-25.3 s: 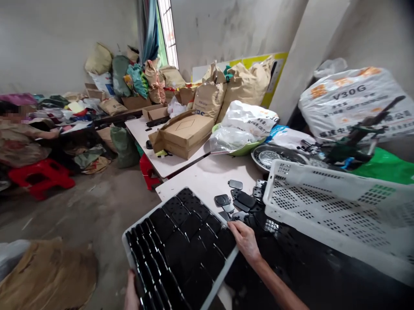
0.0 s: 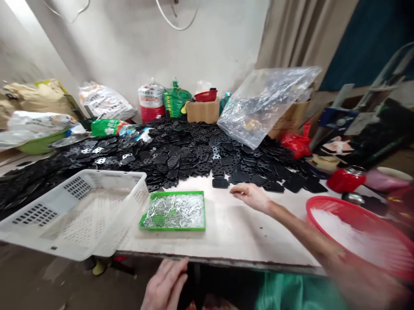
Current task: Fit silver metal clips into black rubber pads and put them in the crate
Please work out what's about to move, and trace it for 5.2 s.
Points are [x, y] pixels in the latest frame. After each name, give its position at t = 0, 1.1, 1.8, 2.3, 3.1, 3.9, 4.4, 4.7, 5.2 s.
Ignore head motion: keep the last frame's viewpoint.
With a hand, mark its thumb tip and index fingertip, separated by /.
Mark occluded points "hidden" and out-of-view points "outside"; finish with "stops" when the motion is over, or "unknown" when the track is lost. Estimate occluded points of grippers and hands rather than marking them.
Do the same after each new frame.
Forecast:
black rubber pad: [220, 183] [220, 183] [220, 183] [217, 188] [213, 200] [190, 201] [191, 210] hidden hidden
black rubber pad: hidden hidden hidden hidden hidden [245, 174] [202, 218] [187, 211] [186, 210]
black rubber pad: hidden hidden hidden hidden hidden [232, 177] [232, 177] [232, 177] [229, 191]
left hand: [182, 277]/[189, 262] [151, 225]/[146, 214] [150, 226]/[145, 215] [152, 228]/[144, 217] [177, 230]/[173, 210] [187, 200]/[187, 197] [196, 211]/[198, 208] [186, 209]/[185, 206] [186, 207]/[186, 204]
right hand: [234, 193]/[230, 195] [162, 212]/[160, 210] [199, 205]/[199, 209] [206, 190]/[200, 190] [213, 198]/[211, 198] [240, 176]/[239, 174] [203, 212]/[196, 204] [231, 181]/[231, 180] [231, 197]/[233, 189]

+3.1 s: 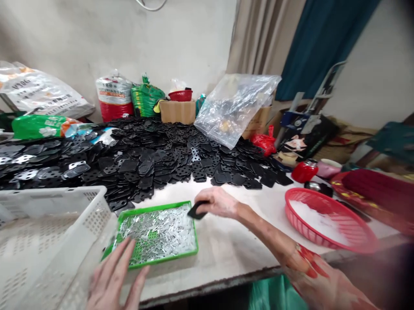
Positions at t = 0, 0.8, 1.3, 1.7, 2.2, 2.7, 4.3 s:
black rubber pad: [198, 210] [170, 219] [174, 232] hidden hidden hidden hidden
black rubber pad: hidden [227, 176] [189, 239] [167, 234] [167, 232] [162, 228] hidden
black rubber pad: hidden [216, 180] [216, 180] [215, 180] [213, 196] [184, 220] hidden
left hand: [154, 265]/[147, 236] [167, 218]/[167, 213] [180, 231]/[181, 225] [166, 231]/[164, 226] [166, 229]/[166, 224] [163, 225]/[163, 221] unknown
right hand: [198, 208]/[196, 208] [222, 178]/[221, 176] [189, 230]/[179, 221] [214, 184]/[214, 183] [216, 202]/[217, 193] [193, 209]/[187, 214] [231, 177]/[229, 175]

